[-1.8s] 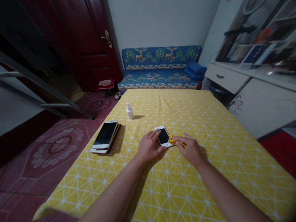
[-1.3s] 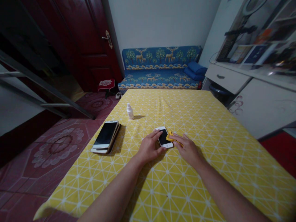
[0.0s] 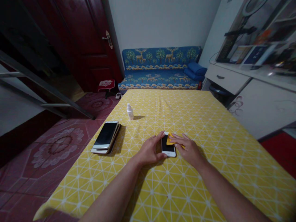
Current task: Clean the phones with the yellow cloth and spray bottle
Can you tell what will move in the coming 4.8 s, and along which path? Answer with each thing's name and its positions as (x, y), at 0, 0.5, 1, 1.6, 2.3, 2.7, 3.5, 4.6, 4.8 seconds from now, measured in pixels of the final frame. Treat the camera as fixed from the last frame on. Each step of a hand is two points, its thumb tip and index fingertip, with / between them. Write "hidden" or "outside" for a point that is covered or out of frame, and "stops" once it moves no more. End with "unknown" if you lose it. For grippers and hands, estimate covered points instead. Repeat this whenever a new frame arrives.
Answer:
small white iPhone: (168, 145) (168, 144) (169, 144) (167, 140) (167, 140) (167, 140) (167, 140) (164, 136) (165, 137)
yellow cloth: (170, 140) (169, 148) (169, 136) (172, 135) (172, 137) (172, 137) (174, 137) (172, 143) (172, 143)
left hand: (167, 156)/(166, 134) (165, 155)/(166, 132) (167, 157)/(167, 133) (167, 152)/(165, 132) (166, 147)/(164, 137) (170, 152)/(168, 139) (162, 143)/(163, 138) (172, 149)/(166, 133) (165, 143)/(163, 129)
right hand: (177, 144)/(168, 142) (175, 151)/(165, 151) (176, 140)/(166, 136) (179, 139)/(168, 134) (179, 140)/(171, 136) (177, 141)/(170, 136) (179, 139)/(172, 135) (172, 140)/(169, 137) (173, 140)/(170, 136)

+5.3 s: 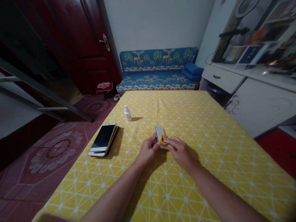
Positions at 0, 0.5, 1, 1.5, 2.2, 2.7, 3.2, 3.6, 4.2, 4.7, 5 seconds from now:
small white iPhone: (162, 137) (164, 139) (164, 142) (159, 132) (156, 133) (151, 131) (154, 134) (162, 139) (164, 147) (164, 152) (163, 149)
yellow cloth: (164, 140) (162, 132) (161, 133) (157, 137) (156, 141) (156, 140) (159, 136) (165, 129) (171, 135) (166, 135) (163, 134)
left hand: (163, 142)/(163, 133) (164, 143)/(165, 134) (166, 145)/(165, 145) (158, 144)/(160, 132) (157, 136)/(153, 128) (152, 135)/(149, 129) (154, 136)/(153, 130) (160, 141)/(161, 134) (162, 146)/(166, 139) (162, 149)/(166, 142) (161, 145)/(164, 141)
right hand: (170, 144)/(161, 141) (169, 139)/(160, 130) (168, 140)/(158, 133) (166, 144)/(154, 140) (165, 148)/(153, 147) (168, 147)/(154, 145) (167, 142)/(158, 136) (171, 138)/(164, 129) (173, 137)/(168, 131) (170, 139)/(164, 133) (168, 140)/(161, 134)

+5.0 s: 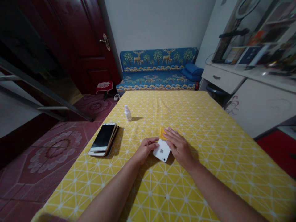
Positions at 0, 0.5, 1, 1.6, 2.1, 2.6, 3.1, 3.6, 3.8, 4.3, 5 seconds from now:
small white iPhone: (163, 149) (160, 139) (159, 135) (161, 139) (165, 147) (165, 144) (160, 136) (153, 129) (153, 129) (151, 128) (155, 129)
yellow cloth: (163, 134) (161, 137) (158, 142) (159, 139) (161, 136) (167, 131) (165, 135) (165, 142) (163, 143) (162, 144) (159, 150)
left hand: (162, 145)/(164, 141) (159, 139)/(159, 134) (155, 137)/(157, 133) (159, 139)/(161, 137) (163, 144)/(166, 141) (163, 144)/(165, 138) (159, 139)/(156, 132) (155, 136)/(149, 130) (154, 135)/(148, 129) (153, 135)/(147, 128) (155, 137)/(151, 130)
right hand: (168, 140)/(161, 134) (163, 145)/(156, 140) (162, 153)/(154, 150) (163, 148)/(155, 142) (166, 143)/(158, 138) (172, 136)/(167, 130) (170, 139)/(164, 133) (166, 141)/(162, 135) (165, 141)/(162, 135) (162, 144)/(162, 137) (161, 150)/(159, 147)

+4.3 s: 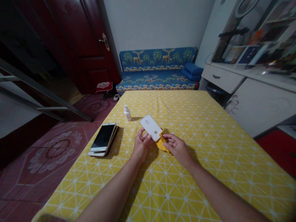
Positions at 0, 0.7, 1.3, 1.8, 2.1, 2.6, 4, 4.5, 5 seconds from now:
small white iPhone: (151, 128) (154, 129) (155, 131) (159, 135) (162, 144) (161, 146) (161, 138) (160, 138) (171, 131)
yellow cloth: (162, 144) (158, 150) (172, 131) (169, 135) (168, 135) (166, 137) stops
left hand: (153, 134)/(147, 128) (155, 137)/(151, 130) (154, 137)/(153, 129) (157, 139)/(159, 133) (161, 142)/(165, 138) (160, 143)/(168, 140) (154, 135)/(151, 148) (154, 135)/(150, 146) (151, 131)/(159, 136)
right hand: (162, 144)/(162, 136) (161, 150)/(159, 147) (177, 136)/(170, 134) (170, 138)/(164, 137) (165, 143)/(162, 135) (168, 142)/(168, 137) (169, 140)/(170, 143) (167, 143)/(163, 140) (173, 140)/(171, 136)

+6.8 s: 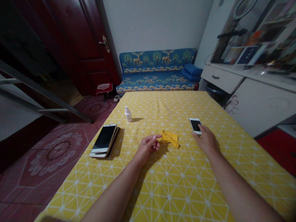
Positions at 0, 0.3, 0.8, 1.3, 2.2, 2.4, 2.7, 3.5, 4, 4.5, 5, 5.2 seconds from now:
small white iPhone: (196, 126) (191, 118) (188, 111) stops
large white smartphone: (104, 138) (104, 138) (104, 138) (104, 138) (104, 138) (104, 138) (104, 138) (104, 138) (104, 138) (107, 137) (134, 134) (148, 140)
left hand: (158, 136)/(162, 137) (158, 136)/(162, 137) (159, 137)/(162, 137) (160, 138)/(163, 138) (162, 140)/(164, 139) (162, 140)/(164, 139) (162, 139)/(164, 139) (144, 132)/(146, 129) (113, 131)/(104, 128) (114, 134)/(104, 128) (138, 134)/(130, 123) (151, 141)/(145, 129)
right hand: (193, 131)/(198, 125) (190, 123)/(193, 118) (187, 114)/(191, 110) (185, 116)/(197, 112) (183, 120)/(190, 115) (183, 120)/(190, 116) (183, 122)/(189, 118) (182, 129)/(187, 123) stops

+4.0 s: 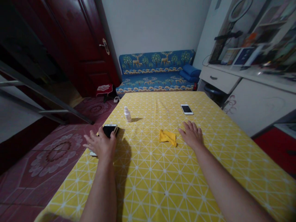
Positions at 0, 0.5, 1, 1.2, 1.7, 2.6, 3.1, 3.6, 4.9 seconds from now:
yellow cloth: (168, 138) (168, 138) (168, 138) (168, 138) (168, 138) (168, 129) (171, 133) (172, 133) (173, 130)
large white smartphone: (107, 132) (106, 135) (132, 130) (145, 138) (147, 138) (148, 139) (149, 146) (163, 146) (165, 141)
left hand: (112, 131)/(104, 127) (114, 134)/(104, 128) (137, 133)/(129, 123) (150, 140)/(144, 128) (152, 140)/(146, 130) (151, 140)/(146, 131) (149, 139)/(147, 135) (161, 138)/(157, 137) (160, 136)/(161, 134)
right hand: (180, 128)/(184, 122) (180, 129)/(184, 122) (180, 129)/(184, 122) (180, 129)/(184, 123) (175, 129)/(174, 125) (171, 131)/(167, 130) (172, 129)/(169, 128) (172, 129)/(169, 127) (171, 131)/(170, 126)

